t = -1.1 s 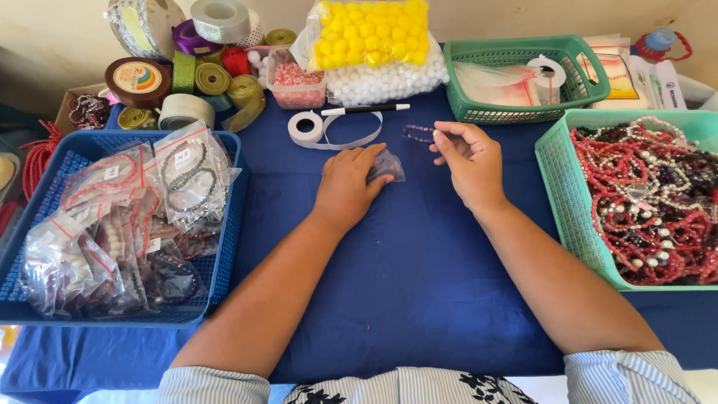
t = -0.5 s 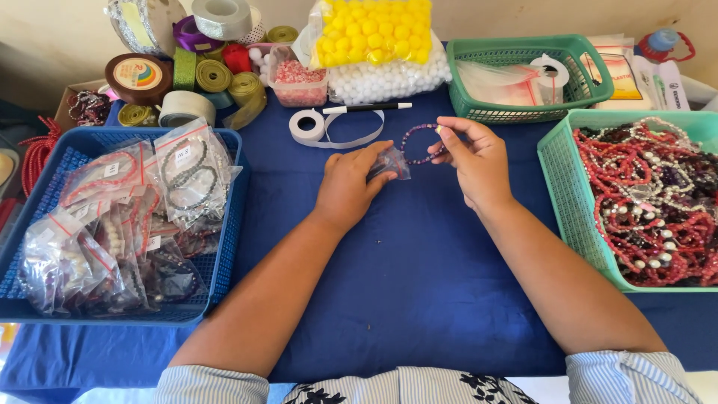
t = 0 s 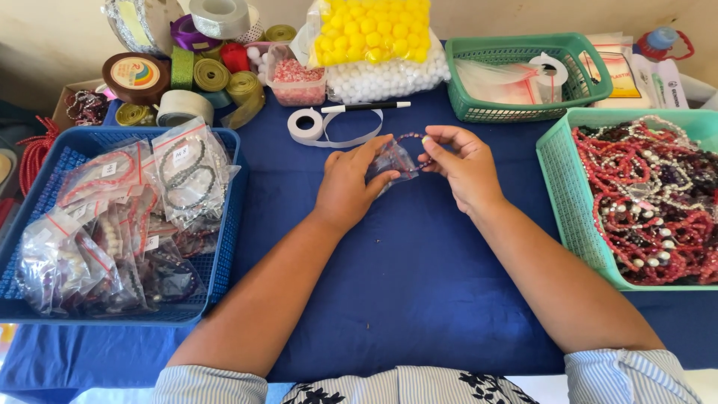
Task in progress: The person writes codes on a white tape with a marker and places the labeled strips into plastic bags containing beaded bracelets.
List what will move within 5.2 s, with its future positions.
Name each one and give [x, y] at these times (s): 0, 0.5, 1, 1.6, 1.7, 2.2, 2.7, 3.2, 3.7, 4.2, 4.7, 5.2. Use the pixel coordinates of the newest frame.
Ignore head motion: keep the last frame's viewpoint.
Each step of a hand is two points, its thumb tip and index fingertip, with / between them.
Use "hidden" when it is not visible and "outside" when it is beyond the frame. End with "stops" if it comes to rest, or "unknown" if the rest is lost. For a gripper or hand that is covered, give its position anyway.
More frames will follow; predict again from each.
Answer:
purple beaded bracelet with heart charm: [413, 151] [404, 170] [399, 180] [394, 178] [393, 180] [399, 182] [395, 187] [390, 194] [388, 205] [406, 204] stops
small clear zip bag: [394, 167] [391, 191] [394, 200] [389, 195] [390, 196] [400, 190] [398, 189] [392, 189] [389, 197] [407, 197] [404, 202] [402, 197]
left hand: [398, 176]/[388, 137] [398, 174]/[389, 139] [396, 167]/[396, 158] [386, 158]/[383, 158] [387, 158]/[382, 157] [397, 171]/[398, 163] [390, 160]/[389, 161] [393, 159]/[396, 158] [392, 165]/[396, 166] stops
right hand: [429, 143]/[427, 131] [419, 156]/[416, 147] [411, 162]/[411, 155] [412, 161]/[413, 151] [410, 165]/[409, 161] [413, 156]/[408, 157] [419, 154]/[418, 150] [418, 159]/[414, 156] [408, 166]/[404, 163] stops

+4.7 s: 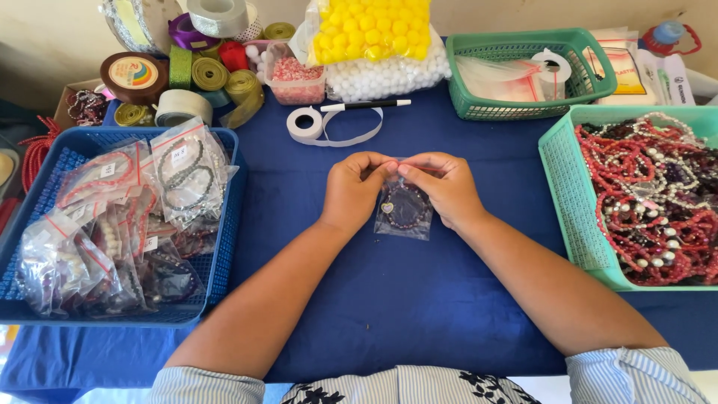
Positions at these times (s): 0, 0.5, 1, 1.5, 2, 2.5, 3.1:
purple beaded bracelet with heart charm: [403, 208] [402, 203] [394, 206] [386, 207] [385, 211] [395, 202] [407, 184]
small clear zip bag: [404, 201] [402, 195] [395, 198] [387, 198] [387, 201] [397, 192] [409, 173]
left hand: [393, 164]/[396, 165] [390, 161]/[392, 163] [393, 165]/[395, 166] [394, 165]/[392, 163] [398, 166]/[397, 167] [387, 160]/[392, 158] [396, 184]/[393, 155]
right hand: [405, 169]/[401, 165] [405, 166]/[403, 162] [406, 164]/[402, 165] [410, 163]/[406, 162] [407, 164]/[403, 165] [412, 159]/[410, 160] [433, 142]/[426, 140]

